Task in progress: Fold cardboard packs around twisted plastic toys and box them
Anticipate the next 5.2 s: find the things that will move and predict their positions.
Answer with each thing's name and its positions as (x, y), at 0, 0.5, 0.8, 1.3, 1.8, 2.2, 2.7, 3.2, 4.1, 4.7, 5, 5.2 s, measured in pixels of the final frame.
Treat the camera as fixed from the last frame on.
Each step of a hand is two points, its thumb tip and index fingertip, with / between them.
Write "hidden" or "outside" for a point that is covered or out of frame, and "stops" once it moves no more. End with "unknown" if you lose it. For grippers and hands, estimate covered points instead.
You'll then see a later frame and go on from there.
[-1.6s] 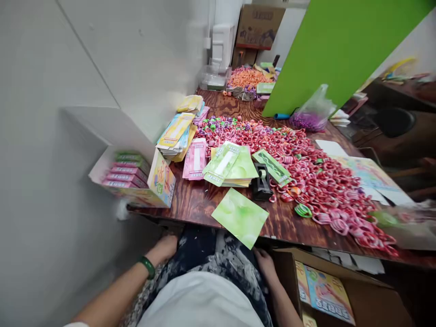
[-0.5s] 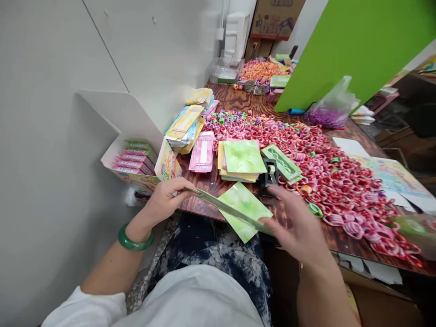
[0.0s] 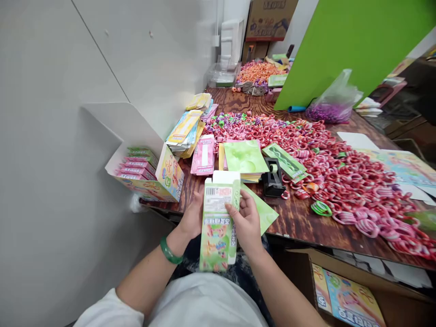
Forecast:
green windowed cardboard pack: (219, 223) (221, 210) (228, 235) (222, 205) (214, 201) (210, 202) (214, 202) (218, 202) (225, 210) stops
left hand: (205, 191)/(219, 180) (215, 197)/(224, 194) (225, 226)/(234, 218) (225, 216)/(211, 186) (213, 208)/(211, 185) (208, 206)/(213, 187) (216, 210)/(214, 188) (217, 207)/(214, 190) (216, 208)/(212, 206) (222, 206)/(227, 203) (222, 205)/(235, 190) (218, 206)/(231, 197)
right hand: (226, 206)/(232, 191) (236, 194)/(241, 186) (239, 196)/(230, 204) (234, 190)/(239, 181) (228, 198)/(230, 200) (223, 206)/(221, 205) (230, 206)/(229, 208) (234, 213)/(230, 210) (244, 208)/(237, 210) (248, 194)/(245, 193) (245, 193)/(238, 191) (264, 182)/(256, 182)

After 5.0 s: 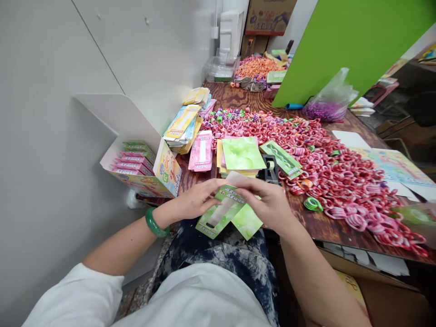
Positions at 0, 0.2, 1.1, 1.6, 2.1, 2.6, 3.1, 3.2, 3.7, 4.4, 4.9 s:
left hand: (220, 202)/(232, 186) (215, 203)/(228, 193) (216, 210)/(225, 196) (213, 210)/(219, 204) (211, 211)/(226, 200) (211, 216)/(228, 210) (211, 215)/(220, 206) (212, 215)/(220, 207) (212, 206)/(222, 199) (215, 208)/(221, 192) (214, 207)/(226, 195)
right hand: (241, 189)/(235, 187) (260, 178)/(252, 179) (231, 197)/(231, 207) (229, 201)/(226, 205) (234, 200)/(229, 200) (235, 207)/(229, 202) (229, 208)/(230, 206) (230, 207)/(232, 204) (238, 197)/(234, 189) (235, 196)/(231, 197) (229, 201)/(227, 201)

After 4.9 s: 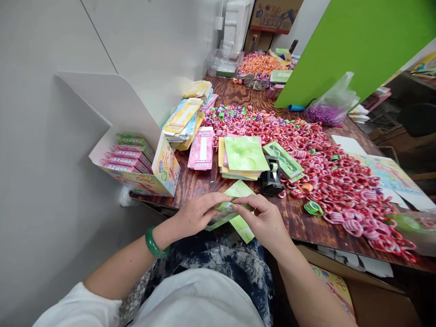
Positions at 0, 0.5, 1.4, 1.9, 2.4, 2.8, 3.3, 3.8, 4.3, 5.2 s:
green windowed cardboard pack: (221, 216) (218, 223) (206, 240) (206, 238) (204, 226) (196, 197) (194, 207) stops
green cardboard insert sheet: (243, 212) (243, 212) (243, 212) (243, 212) (243, 212) (241, 207) (239, 213) (241, 213) (245, 211) (244, 223)
left hand: (216, 210)/(231, 198) (216, 213)/(227, 198) (202, 231)/(211, 220) (204, 233)/(206, 205) (214, 211)/(214, 189) (202, 175)/(196, 162) (230, 227)/(223, 223) (231, 214)/(230, 209) (240, 208)/(237, 203) (242, 219)/(249, 217)
right hand: (234, 205)/(231, 204) (230, 202)/(239, 199) (217, 218)/(219, 215) (216, 215)/(217, 213) (221, 210)/(216, 201) (249, 202)/(254, 190) (248, 206)/(257, 201) (244, 213)/(247, 204) (246, 213)/(251, 203) (241, 218)/(236, 221)

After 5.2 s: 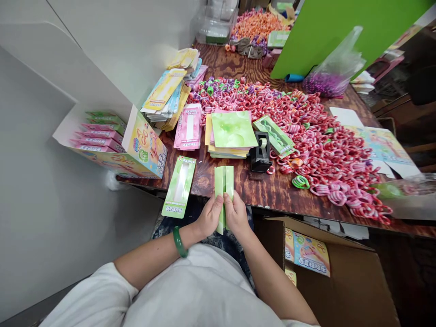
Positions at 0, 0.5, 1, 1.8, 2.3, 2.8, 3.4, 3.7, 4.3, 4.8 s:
green windowed cardboard pack: (179, 186) (179, 186) (179, 186) (186, 188) (194, 186) (199, 187) (193, 180) (205, 190) (198, 188) (201, 177)
green cardboard insert sheet: (223, 196) (220, 202) (216, 200) (226, 204) (217, 214) (214, 236) (215, 218) (211, 191) hidden hidden
left hand: (223, 193)/(233, 192) (231, 192)/(235, 193) (228, 190)/(229, 199) (191, 182)/(184, 169) (197, 173)/(193, 171) (187, 161)/(208, 166) (170, 151)/(206, 160) (184, 165)/(216, 171) (195, 173)/(189, 166) (197, 170)/(192, 161)
right hand: (225, 193)/(221, 197) (218, 202)/(214, 196) (209, 207)/(208, 208) (221, 216)/(221, 219) (224, 230)/(222, 233) (201, 236)/(203, 228) (209, 218)/(213, 225) (213, 208)/(212, 209) (276, 186)/(272, 189) (290, 181)/(288, 185)

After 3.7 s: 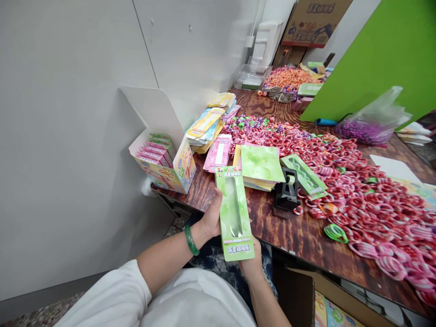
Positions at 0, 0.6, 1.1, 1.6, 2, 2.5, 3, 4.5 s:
green windowed cardboard pack: (234, 213) (222, 211) (230, 201) (228, 199) (228, 199) (228, 199) (228, 199) (220, 205)
green and white twisted plastic toy: (336, 233) (336, 233) (327, 226) (246, 229) (257, 217) (236, 209) (247, 214) (252, 223)
left hand: (216, 187)/(243, 198) (219, 195)/(214, 187) (223, 193)/(220, 183) (252, 230)/(245, 226) (233, 214)/(231, 216) (225, 195)/(211, 201) (232, 206)/(226, 209) (230, 207)/(216, 183)
right hand: (234, 235)/(231, 236) (304, 228)/(299, 231) (321, 226)/(319, 232) (253, 225)/(254, 225) (283, 219)/(284, 214) (284, 217)/(285, 208) (267, 210)/(265, 217) (257, 239)/(257, 225)

